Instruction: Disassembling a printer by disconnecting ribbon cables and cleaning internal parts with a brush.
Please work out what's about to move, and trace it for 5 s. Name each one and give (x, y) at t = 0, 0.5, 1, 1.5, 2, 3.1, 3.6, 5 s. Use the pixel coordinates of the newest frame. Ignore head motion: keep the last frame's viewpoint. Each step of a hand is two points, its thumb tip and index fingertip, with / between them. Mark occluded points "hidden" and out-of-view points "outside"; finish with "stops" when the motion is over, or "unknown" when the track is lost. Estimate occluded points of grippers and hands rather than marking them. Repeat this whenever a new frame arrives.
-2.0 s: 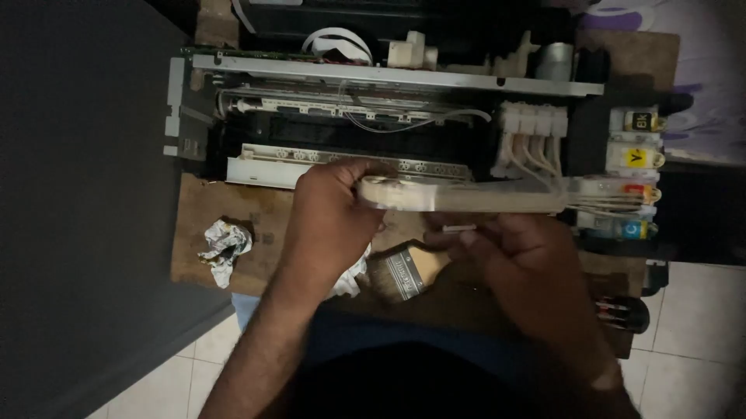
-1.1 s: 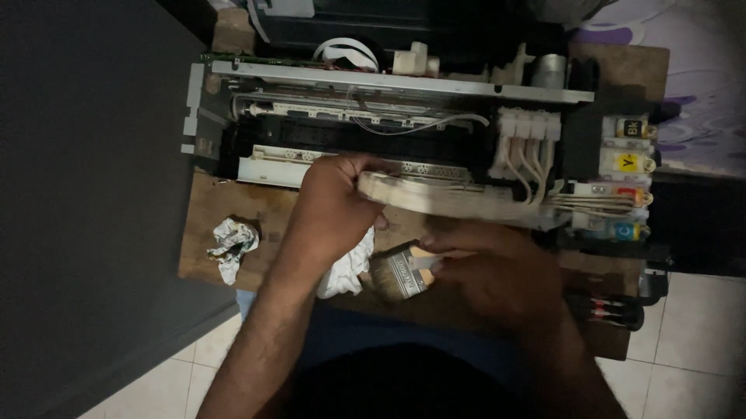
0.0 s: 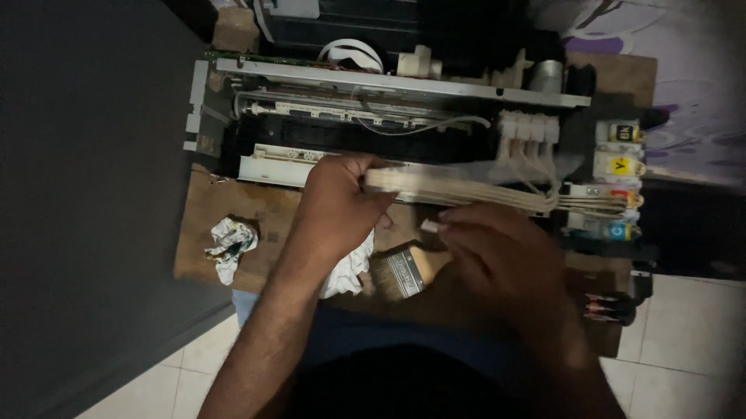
cream ink tube bundle with white dampers: (443, 189) (449, 176) (471, 179) (461, 180) (463, 180) (457, 173) (447, 163) (434, 190)
clear plastic strip: (484, 173) (461, 164) (468, 163) (462, 159) (469, 154) (464, 144) (427, 146) (448, 179)
small white plastic clip: (431, 226) hidden hidden hidden hidden (449, 218) hidden hidden
left hand: (394, 194)/(401, 178) (396, 184)/(399, 171) (392, 191)/(396, 174) (390, 186)/(393, 181) (399, 188)/(401, 168) (394, 195)/(393, 172) (376, 219)/(376, 185) (388, 212)/(367, 148)
right hand: (456, 252)/(444, 233) (438, 207)/(450, 199) (422, 191)/(431, 211) (420, 185)/(425, 192) (428, 188)/(421, 193) (447, 196)/(435, 211) (455, 238)/(494, 175) (419, 233)/(436, 194)

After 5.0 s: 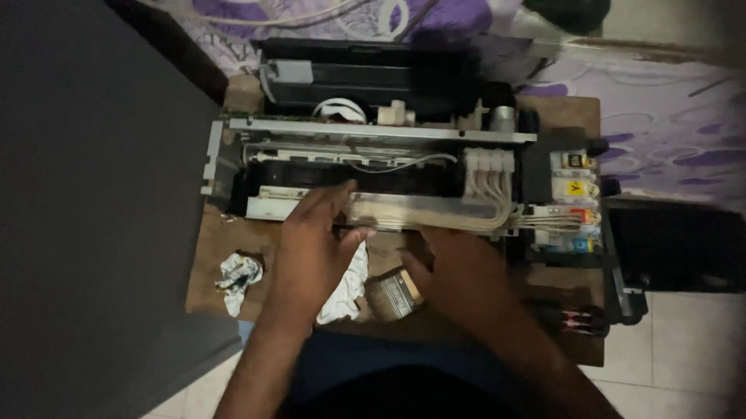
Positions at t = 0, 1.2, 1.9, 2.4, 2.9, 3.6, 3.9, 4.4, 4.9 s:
cream ink tube bundle with white dampers: (414, 216) (391, 193) (407, 233) stops
clear plastic strip: (420, 205) (381, 204) (360, 170) (377, 179) (378, 176) (398, 168) (376, 290) stops
black and red screwdriver: (562, 318) (562, 318) (562, 318) (562, 318) (562, 318) (562, 318) (482, 312) (658, 340) outside
left hand: (372, 236)/(352, 183) (346, 210)/(329, 172) (347, 215)/(332, 182) (347, 219)/(337, 190) (347, 219)/(339, 189) (350, 218)/(342, 182) (300, 245)/(286, 217) (373, 270)/(380, 251) (381, 179)/(386, 157)
right hand: (402, 254)/(416, 220) (417, 235)/(411, 206) (421, 254)/(426, 233) (492, 185)/(479, 157) (472, 171)/(467, 147) (502, 301)/(489, 267) (490, 325)/(484, 309) (716, 305)/(708, 298) outside

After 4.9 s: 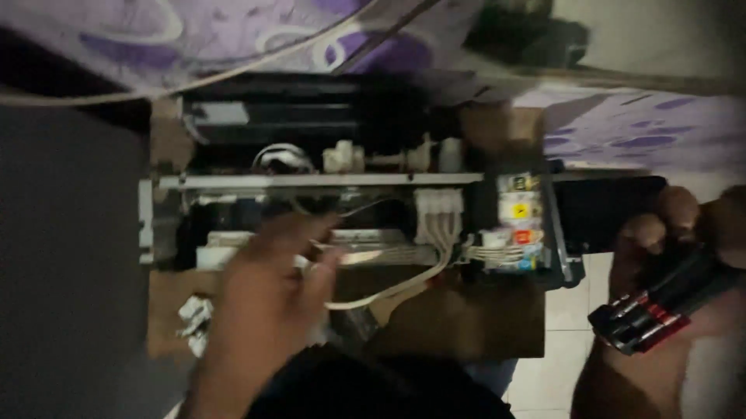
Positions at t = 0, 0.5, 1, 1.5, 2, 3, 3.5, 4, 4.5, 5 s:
cream ink tube bundle with white dampers: (379, 296) (379, 296) (379, 296) (379, 296) (370, 318) (439, 239) stops
black and red screwdriver: (659, 303) outside hidden hidden hidden (538, 147) (520, 119) (521, 106) (550, 112) (571, 114)
left hand: (337, 256)/(340, 225) outside/(345, 402) (357, 401)/outside (323, 390)/(337, 388) (328, 319)/(341, 306) (444, 249)/(433, 260) stops
right hand: outside (512, 369)/(487, 387) outside outside (628, 306)/(596, 264) (456, 172)/(435, 180) (454, 172)/(440, 182) (461, 170)/(440, 178) (468, 175)/(445, 182) (479, 174)/(458, 181)

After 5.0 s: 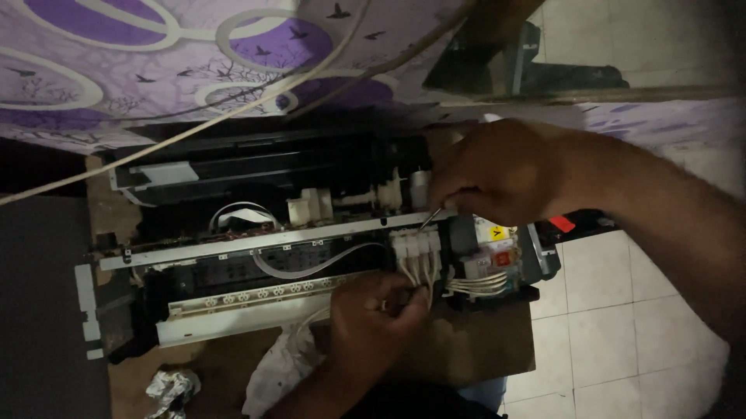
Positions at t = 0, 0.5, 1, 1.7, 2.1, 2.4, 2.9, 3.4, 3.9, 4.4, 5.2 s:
cream ink tube bundle with white dampers: (417, 272) (417, 273) (417, 271) (418, 275) (421, 283) (420, 288) (414, 318) (369, 341) (257, 409) (247, 378) (257, 394)
black and red screwdriver: (557, 222) (559, 224) (589, 232) (615, 273) (641, 417) outside outside outside outside outside (402, 415)
left hand: (422, 290)/(415, 297) (420, 293)/(418, 301) (421, 291)/(416, 303) (419, 292)/(416, 298) (442, 311)/(422, 301) (437, 325)/(409, 328) (431, 346)/(436, 350) (393, 379)/(402, 354) outside/(198, 403) (176, 406)/(176, 379) (210, 411)/outside
right hand: (450, 206)/(429, 214) (447, 207)/(430, 216) (469, 207)/(445, 217) (481, 207)/(462, 208) (541, 283)/(515, 274) (573, 326)/(548, 311) (573, 370)/(547, 353) (551, 384)/(525, 363) outside/(448, 405) (413, 378)/(402, 361) (423, 351)/(414, 325)

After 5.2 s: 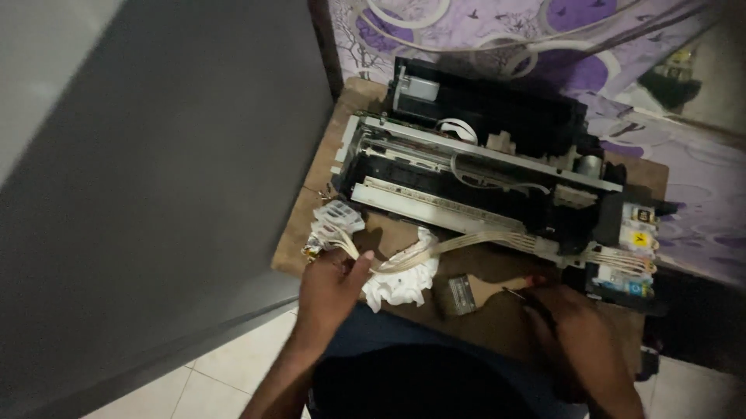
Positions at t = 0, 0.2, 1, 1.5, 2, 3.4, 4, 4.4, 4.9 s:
cream ink tube bundle with white dampers: (396, 267) (392, 264) (446, 242) (445, 224) (448, 215) (429, 212) (426, 210) stops
black and red screwdriver: (534, 305) (541, 306) (621, 325) stops
left hand: (368, 255)/(349, 282) (359, 265)/(345, 278) (438, 262)/(426, 244) (433, 241)/(414, 234) (423, 229)/(407, 220) (411, 228)/(389, 210) (407, 226)/(388, 202) (396, 216)/(381, 199) (398, 213)/(385, 182)
right hand: (530, 313)/(528, 290) (530, 314)/(529, 286) (472, 278)/(480, 273) (503, 247)/(510, 220) (496, 233)/(496, 217) (486, 256)/(495, 250) (482, 248)/(485, 238) (476, 250)/(480, 240) (463, 254)/(487, 247)

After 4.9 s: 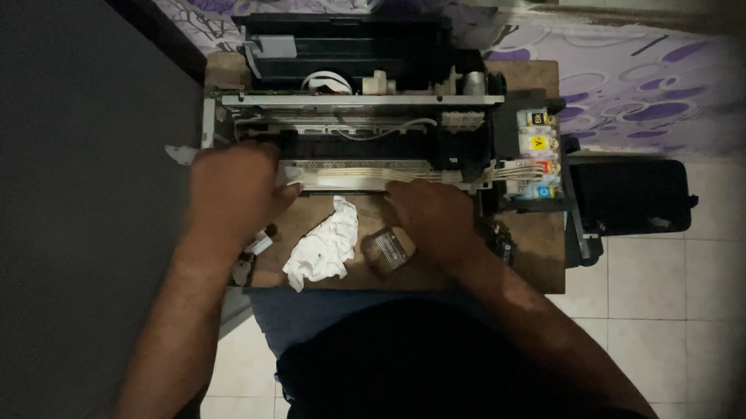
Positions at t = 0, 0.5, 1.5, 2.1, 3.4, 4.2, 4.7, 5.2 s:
cream ink tube bundle with white dampers: (317, 176) (314, 177) (283, 175) (287, 170) (281, 176) (359, 178) (351, 179) (320, 181)
clear plastic strip: (186, 155) (184, 151) (232, 150) (243, 139) (231, 154) (225, 175) (224, 175) (191, 176)
left hand: (292, 192)/(269, 163) (288, 193)/(262, 169) (370, 199)/(364, 174) (376, 186)/(366, 189) (363, 196)/(359, 168) (348, 195)/(343, 176) (327, 190)/(327, 177) (275, 178)/(275, 169)
right hand: (376, 212)/(396, 197) (389, 202)/(386, 190) (401, 192)/(399, 171) (397, 186)/(400, 172) (388, 192)/(390, 166) (392, 192)/(390, 170) (393, 192)/(397, 170) (394, 191)/(399, 172)

